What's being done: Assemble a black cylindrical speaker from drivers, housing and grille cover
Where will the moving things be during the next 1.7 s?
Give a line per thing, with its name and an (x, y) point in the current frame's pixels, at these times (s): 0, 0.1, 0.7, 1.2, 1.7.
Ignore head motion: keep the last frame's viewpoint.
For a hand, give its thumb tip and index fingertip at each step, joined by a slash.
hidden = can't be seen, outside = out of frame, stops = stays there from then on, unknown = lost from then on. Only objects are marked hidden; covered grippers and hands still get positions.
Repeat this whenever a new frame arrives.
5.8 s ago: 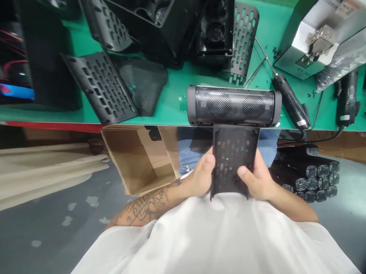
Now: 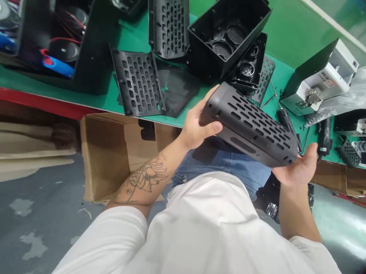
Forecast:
black cylindrical speaker body: (249, 131) (261, 120) (244, 119) (243, 119) (248, 121)
black slotted grille cover: (254, 122) (264, 113) (246, 116) (244, 117) (249, 119)
left hand: (219, 128)/(225, 92) (228, 130)/(229, 81) (221, 138)/(216, 87) (217, 143)/(211, 92) (218, 137)/(219, 97)
right hand: (313, 137)/(266, 129) (320, 133)/(281, 111) (274, 137)/(276, 107) (263, 142)/(277, 109) (260, 143)/(271, 109)

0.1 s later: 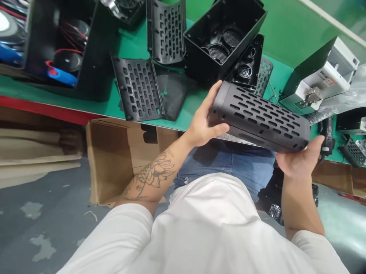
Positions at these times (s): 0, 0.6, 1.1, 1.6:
black cylindrical speaker body: (259, 122) (242, 121) (241, 121) (246, 123)
black slotted grille cover: (262, 114) (244, 118) (242, 119) (247, 120)
left hand: (225, 132)/(225, 84) (219, 141)/(213, 90) (216, 145)/(209, 94) (216, 140)/(217, 99)
right hand: (318, 134)/(279, 112) (273, 138)/(275, 108) (262, 143)/(275, 110) (259, 144)/(269, 110)

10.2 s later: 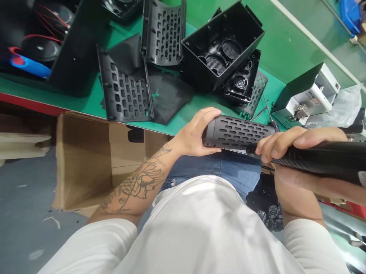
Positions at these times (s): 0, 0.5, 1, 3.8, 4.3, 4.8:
black cylindrical speaker body: (238, 135) (238, 135) (241, 136) hidden (237, 151) (237, 141)
black slotted grille cover: (240, 133) (239, 134) (243, 135) hidden (239, 148) (238, 138)
black corded electric screwdriver: (317, 159) (358, 128) outside hidden (363, 109) outside

